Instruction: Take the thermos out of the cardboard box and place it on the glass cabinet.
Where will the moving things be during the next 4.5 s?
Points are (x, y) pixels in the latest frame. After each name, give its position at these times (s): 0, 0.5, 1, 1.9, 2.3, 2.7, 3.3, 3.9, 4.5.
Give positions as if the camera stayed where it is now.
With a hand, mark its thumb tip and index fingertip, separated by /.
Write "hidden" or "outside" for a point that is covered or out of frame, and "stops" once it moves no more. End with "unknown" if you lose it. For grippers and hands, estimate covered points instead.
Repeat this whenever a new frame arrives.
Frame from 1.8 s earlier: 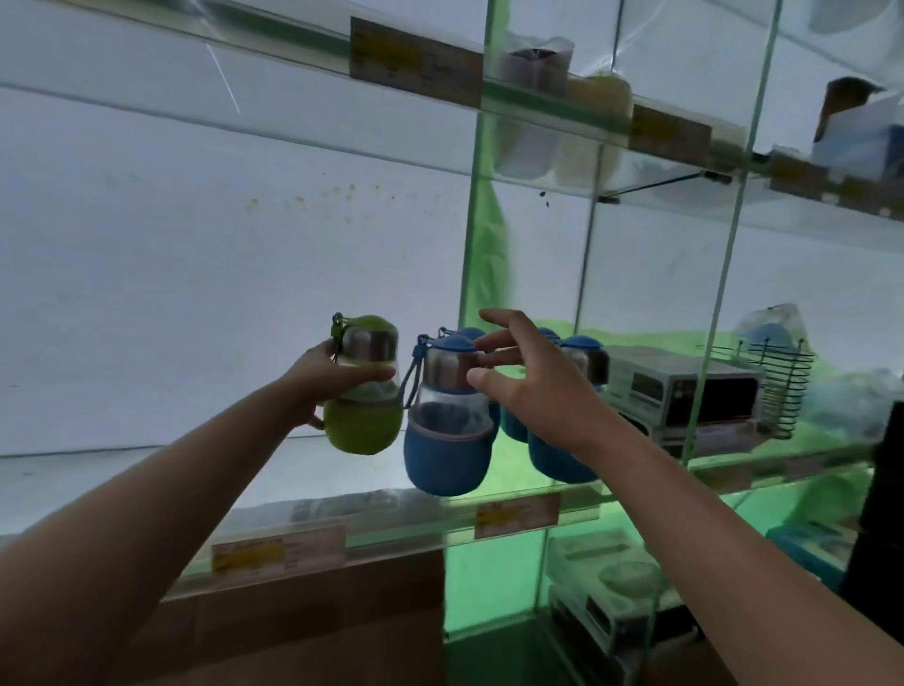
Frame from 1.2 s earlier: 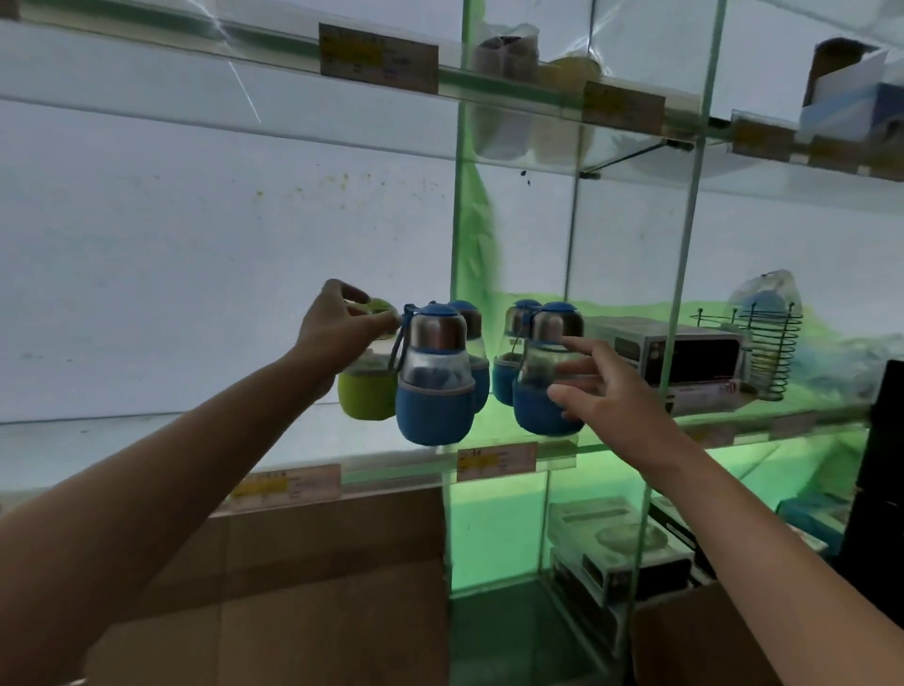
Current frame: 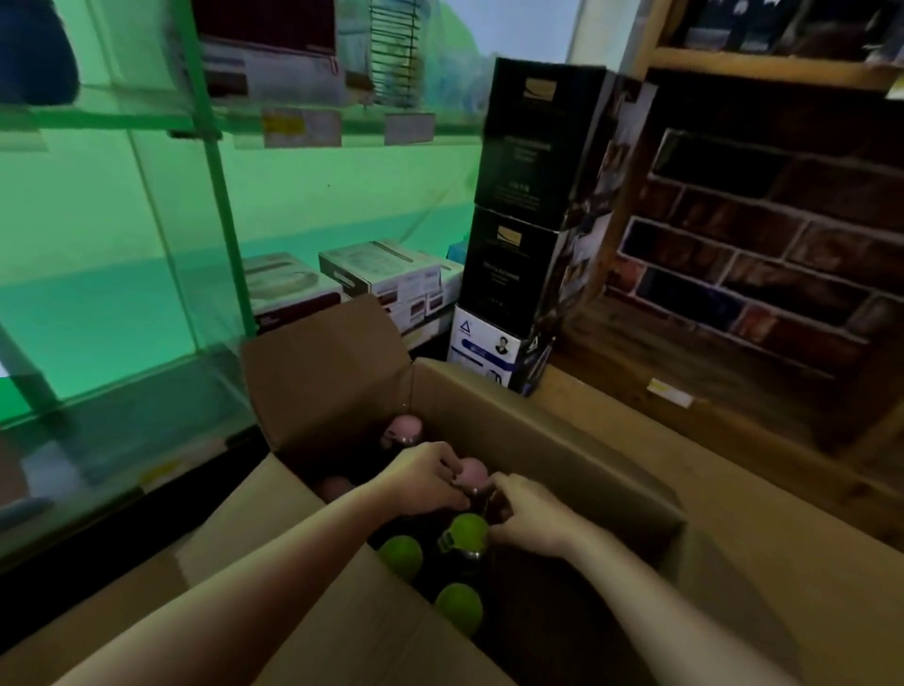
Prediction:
green-sleeved glass thermos: (468, 547) (466, 544) (474, 519) hidden hidden hidden hidden hidden hidden
left hand: (468, 506)/(461, 472) (451, 532)/(448, 511) (456, 527)/(435, 470) unknown
right hand: (481, 527)/(477, 482) (466, 560)/(462, 501) (458, 514)/(475, 472) unknown

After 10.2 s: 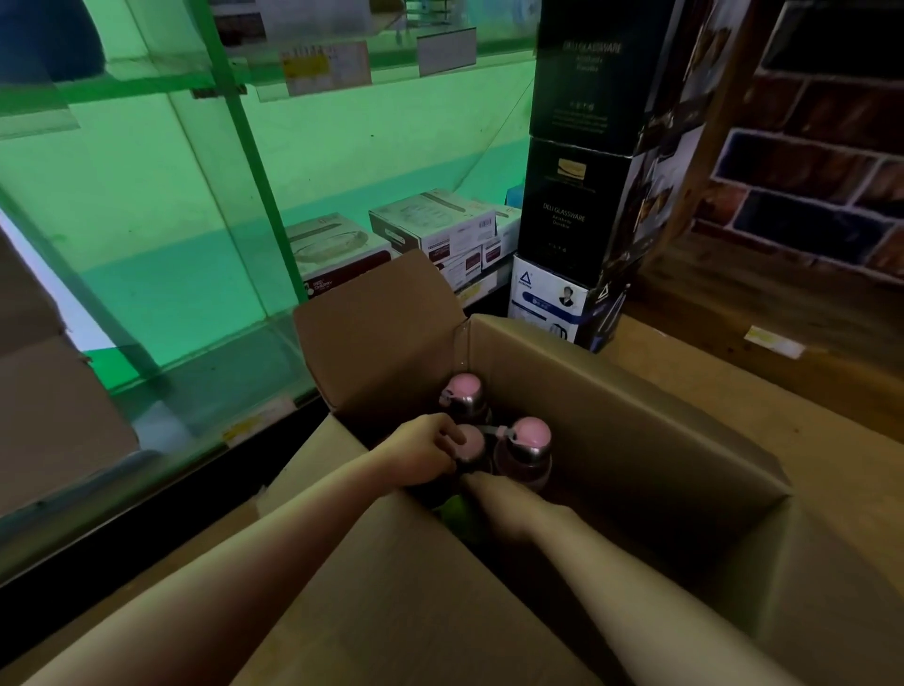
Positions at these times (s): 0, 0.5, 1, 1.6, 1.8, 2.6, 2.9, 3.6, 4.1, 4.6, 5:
green-sleeved glass thermos: (460, 518) (499, 386) outside hidden hidden hidden hidden hidden hidden hidden hidden
pink-sleeved glass thermos: (525, 453) (525, 453) (525, 453) (525, 453) (525, 453) (525, 453) (525, 453) (525, 453) (529, 449) (533, 451) (474, 344)
left hand: (446, 462)/(461, 441) (517, 429)/(490, 358) (84, 130)/(91, 57) unknown
right hand: (463, 517)/(455, 485) (493, 355)/(522, 337) outside unknown

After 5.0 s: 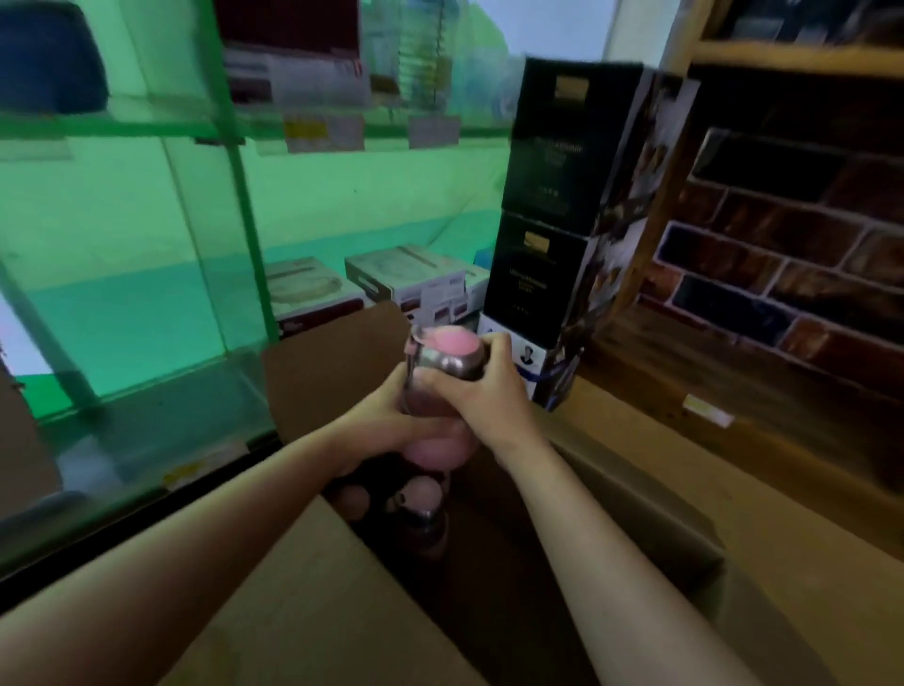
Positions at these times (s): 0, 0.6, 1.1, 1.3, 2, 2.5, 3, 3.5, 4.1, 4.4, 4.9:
pink-sleeved glass thermos: (421, 515) (421, 515) (421, 515) (421, 515) (421, 515) (421, 515) (421, 515) (421, 515) (425, 501) (429, 502) (359, 368)

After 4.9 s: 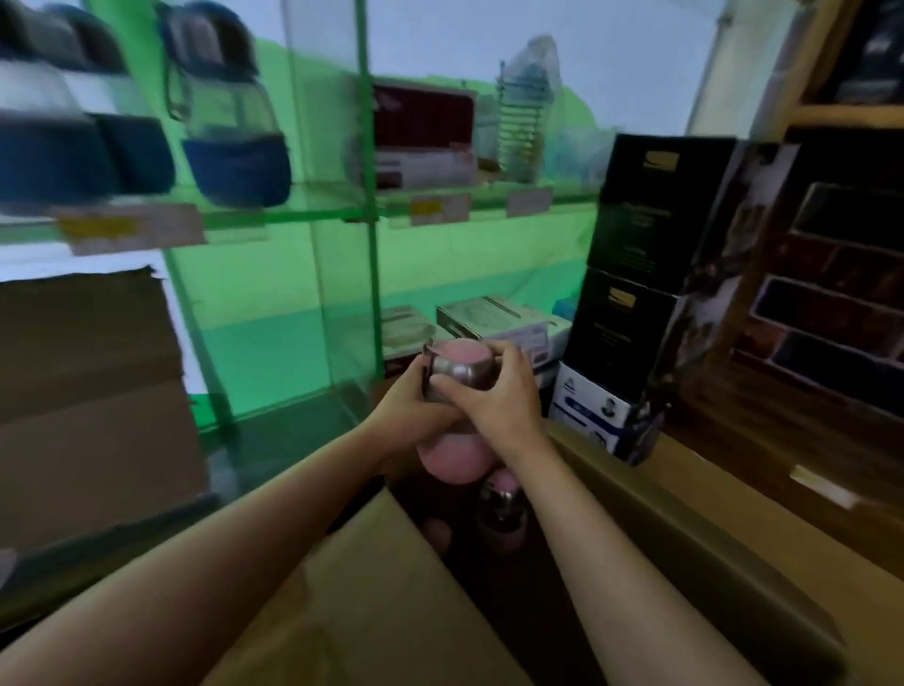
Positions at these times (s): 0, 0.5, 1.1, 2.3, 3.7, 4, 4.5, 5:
pink-sleeved glass thermos: (459, 410) outside hidden outside stops
left hand: (477, 420)/(464, 367) outside unknown
right hand: (432, 377)/(478, 343) outside unknown

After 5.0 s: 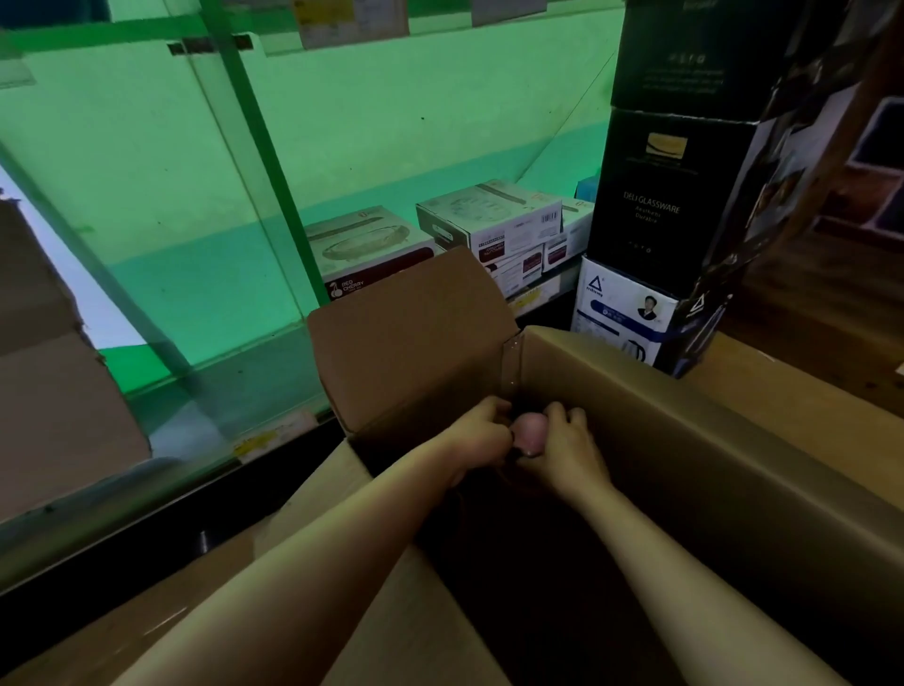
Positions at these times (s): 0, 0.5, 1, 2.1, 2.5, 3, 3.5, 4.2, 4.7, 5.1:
pink-sleeved glass thermos: (528, 448) (393, 282) hidden hidden hidden hidden hidden hidden hidden hidden
left hand: (509, 442)/(507, 404) (425, 307)/(437, 250) unknown
right hand: (514, 456)/(541, 408) (333, 236)/(404, 175) unknown

